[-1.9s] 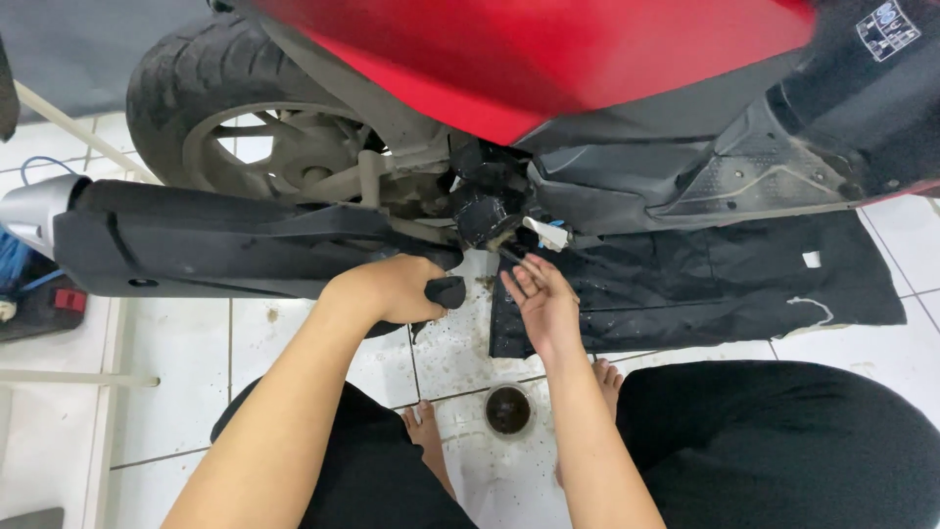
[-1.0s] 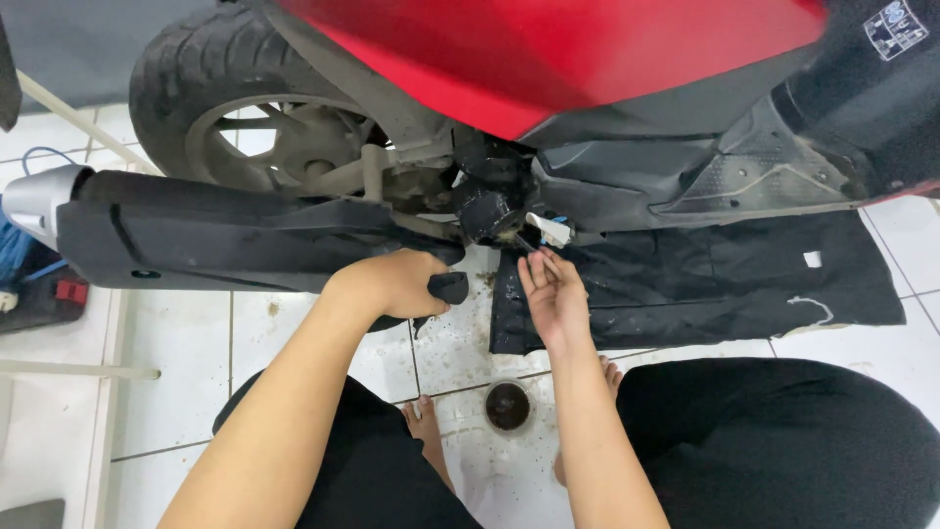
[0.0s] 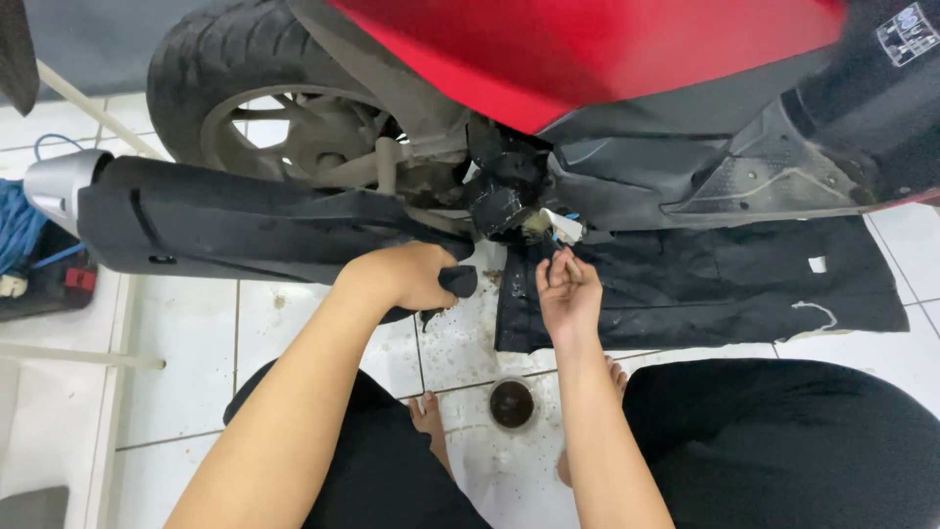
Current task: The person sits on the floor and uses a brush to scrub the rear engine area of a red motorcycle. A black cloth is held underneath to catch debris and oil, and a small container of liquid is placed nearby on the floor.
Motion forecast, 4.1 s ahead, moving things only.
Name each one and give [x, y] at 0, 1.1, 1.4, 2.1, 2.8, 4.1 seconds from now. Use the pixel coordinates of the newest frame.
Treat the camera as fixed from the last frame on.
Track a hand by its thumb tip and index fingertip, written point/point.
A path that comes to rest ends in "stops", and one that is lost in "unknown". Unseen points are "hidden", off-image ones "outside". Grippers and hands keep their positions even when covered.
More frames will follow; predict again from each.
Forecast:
wooden-handled paintbrush: [552, 247] [566, 248] [566, 247] [552, 270] [549, 270] [520, 270]
right hand: [574, 260]/[565, 252] [584, 263]/[580, 261] [587, 265]/[581, 258] [556, 271]/[551, 260] [558, 272]/[547, 269] [528, 269]/[516, 272]

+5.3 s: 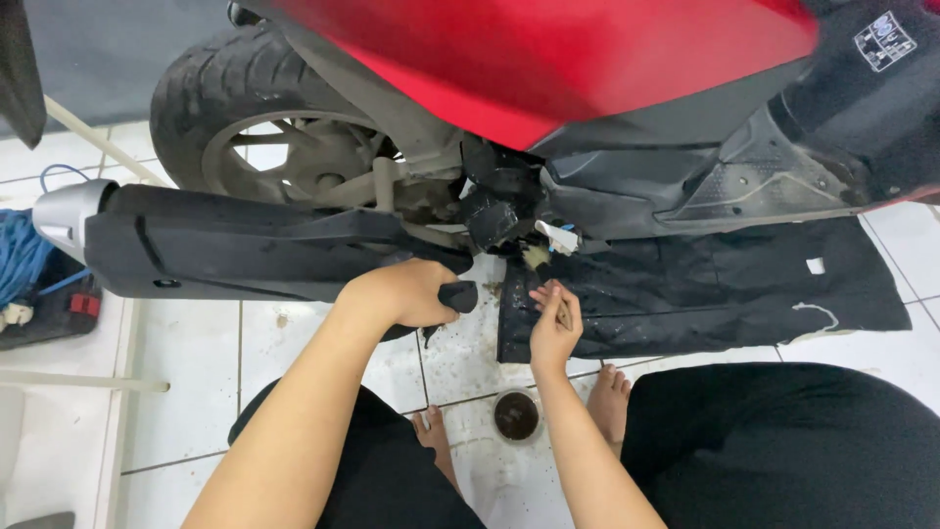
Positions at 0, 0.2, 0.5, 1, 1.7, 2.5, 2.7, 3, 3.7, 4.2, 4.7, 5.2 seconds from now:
wooden-handled paintbrush: [549, 284] [532, 281] [548, 276] [545, 275] [466, 198] [464, 244] [452, 205] [475, 219] [483, 203] [493, 184] [535, 249] [525, 204]
small black rag: [457, 297] [457, 296] [456, 295] [457, 295] [440, 308] [424, 345] [431, 338] [434, 337] [422, 329] stops
left hand: [452, 313]/[449, 281] [452, 313]/[447, 278] [454, 319]/[448, 282] [454, 324]/[449, 284] [428, 332]/[431, 295] [475, 354]/[474, 346] [483, 352]/[484, 342] [484, 365]/[488, 349] [469, 351]/[455, 334] [462, 338]/[448, 338] [464, 346]/[453, 343] [466, 349]/[465, 340]
right hand: [559, 290]/[550, 285] [548, 281]/[531, 277] [558, 279]/[551, 275] [551, 271]/[542, 268] [462, 214]/[471, 211] [466, 248]/[487, 246] [462, 239]/[478, 242] [484, 241]/[499, 243] [489, 230]/[490, 223] [504, 219]/[498, 204] [523, 252]/[526, 256] [522, 237]/[533, 238]

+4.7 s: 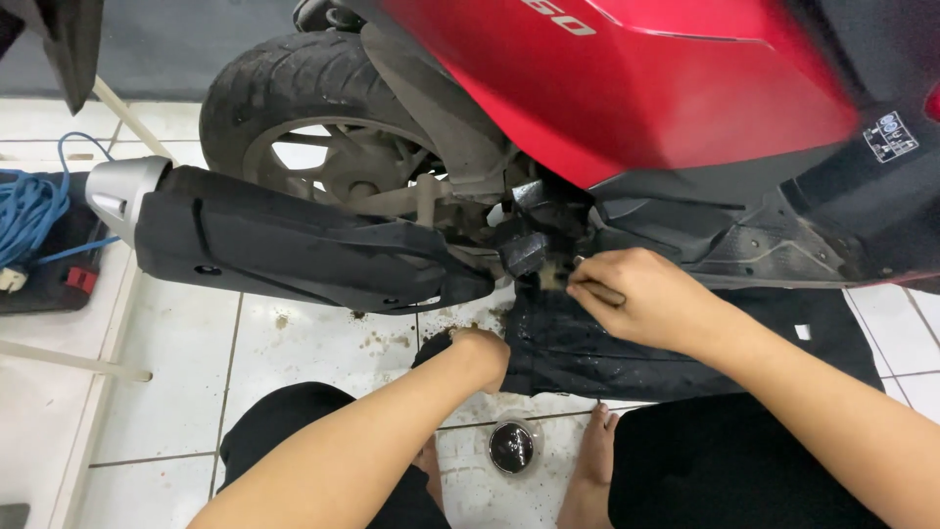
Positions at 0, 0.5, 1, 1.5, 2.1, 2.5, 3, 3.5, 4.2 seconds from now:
wooden-handled paintbrush: [585, 285] [581, 241] [590, 252] [600, 238] [581, 264] [545, 278] [522, 279] [538, 281] [562, 265]
left hand: [478, 371]/[468, 367] [480, 374]/[478, 365] [483, 377]/[481, 367] [485, 378]/[486, 370] [506, 387]/[487, 371] [499, 387]/[483, 369] [488, 379]/[483, 370] [487, 378]/[484, 373] [502, 390]/[486, 370]
right hand: [574, 287]/[574, 290] [574, 272]/[584, 274] [588, 256]/[583, 259] [596, 239]/[591, 243] [574, 271]/[570, 271] [539, 284]/[540, 284] [512, 281]/[507, 278] [537, 284]/[532, 285] [560, 269]/[562, 264]

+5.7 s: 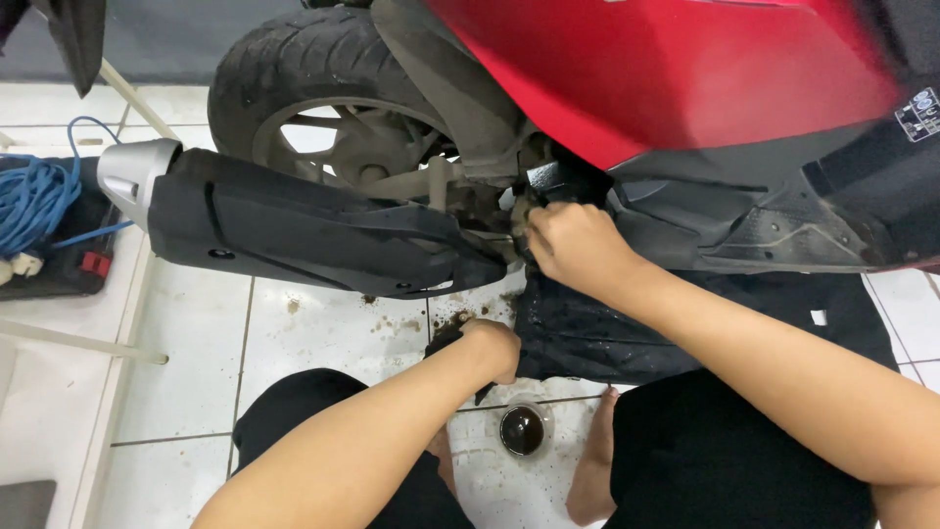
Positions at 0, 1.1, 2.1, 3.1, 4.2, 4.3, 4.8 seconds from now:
wooden-handled paintbrush: [526, 223] [529, 245] [549, 233] [566, 235] [562, 246] [567, 240] [563, 229]
right hand: [532, 229]/[541, 235] [525, 248]/[526, 249] [545, 236]/[548, 233] [561, 234]/[566, 234] [561, 250]/[563, 253] [566, 241]/[569, 244] [563, 226]/[568, 231]

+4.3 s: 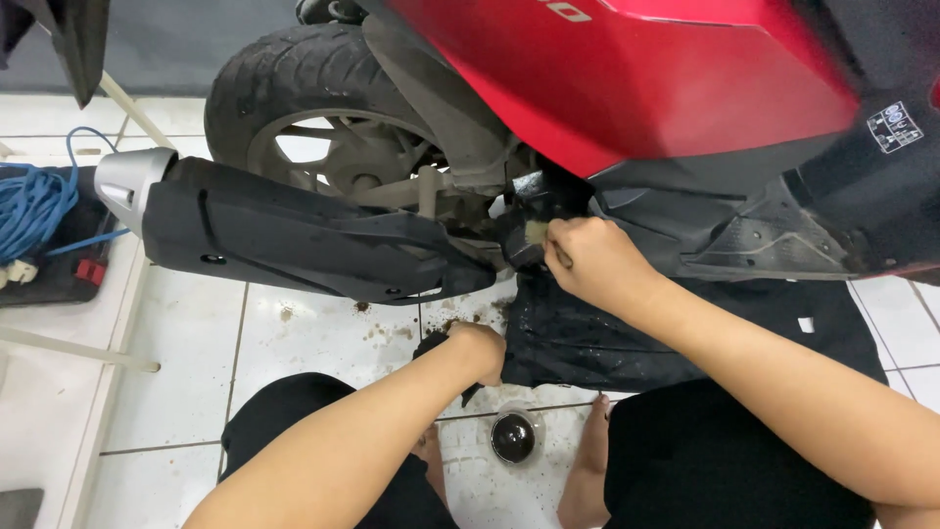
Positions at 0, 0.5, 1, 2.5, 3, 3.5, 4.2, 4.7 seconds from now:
wooden-handled paintbrush: [552, 244] [548, 234] [529, 233] [558, 242] [536, 250] [551, 230] [543, 230] [510, 243]
left hand: [496, 375]/[479, 353] [499, 376]/[484, 350] [484, 373]/[483, 353] [488, 371]/[481, 357] [481, 363]/[473, 350] [488, 370]/[478, 351] stops
right hand: [551, 245]/[554, 249] [548, 231]/[554, 236] [529, 232]/[535, 237] [554, 241]/[560, 240] [535, 254]/[538, 257] [550, 222]/[557, 229] [546, 222]/[554, 234] [509, 243]/[514, 245]

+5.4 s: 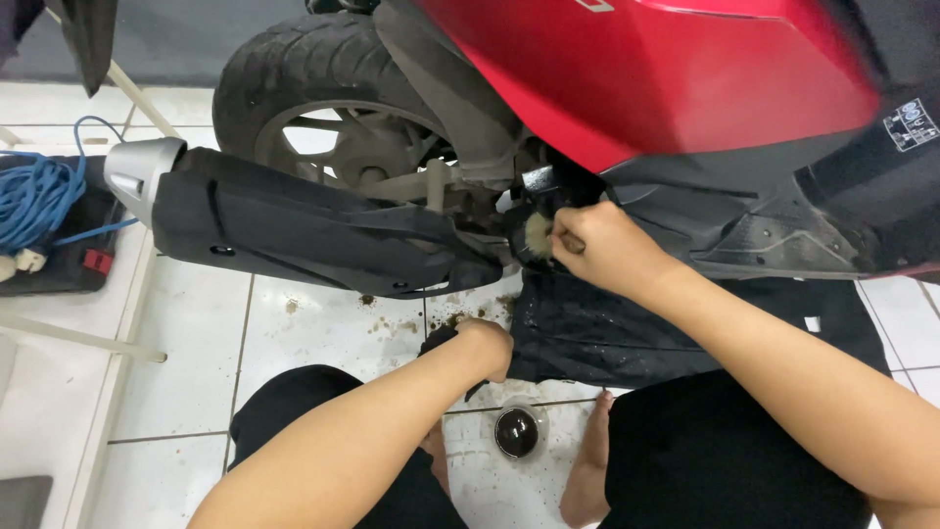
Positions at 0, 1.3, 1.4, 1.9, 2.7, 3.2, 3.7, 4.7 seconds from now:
wooden-handled paintbrush: [558, 238] [576, 308] [575, 344] [534, 430] [545, 415] stops
small black rag: [438, 341] [472, 284] [477, 281] [495, 302] [490, 316] [560, 227] [565, 218] [567, 235]
left hand: [490, 365]/[477, 348] [488, 266]/[480, 263] [493, 265]/[486, 260] [520, 272]/[501, 276] [515, 269]/[507, 282] [565, 196]/[546, 188] [570, 177]/[577, 173] [591, 204]/[589, 204]
right hand: [554, 244]/[563, 242] [564, 305]/[561, 306] [559, 343]/[556, 343] [530, 432]/[535, 423] [527, 278]/[513, 284] [573, 204]/[564, 196] [649, 283]/[626, 267] [632, 310]/[606, 292]

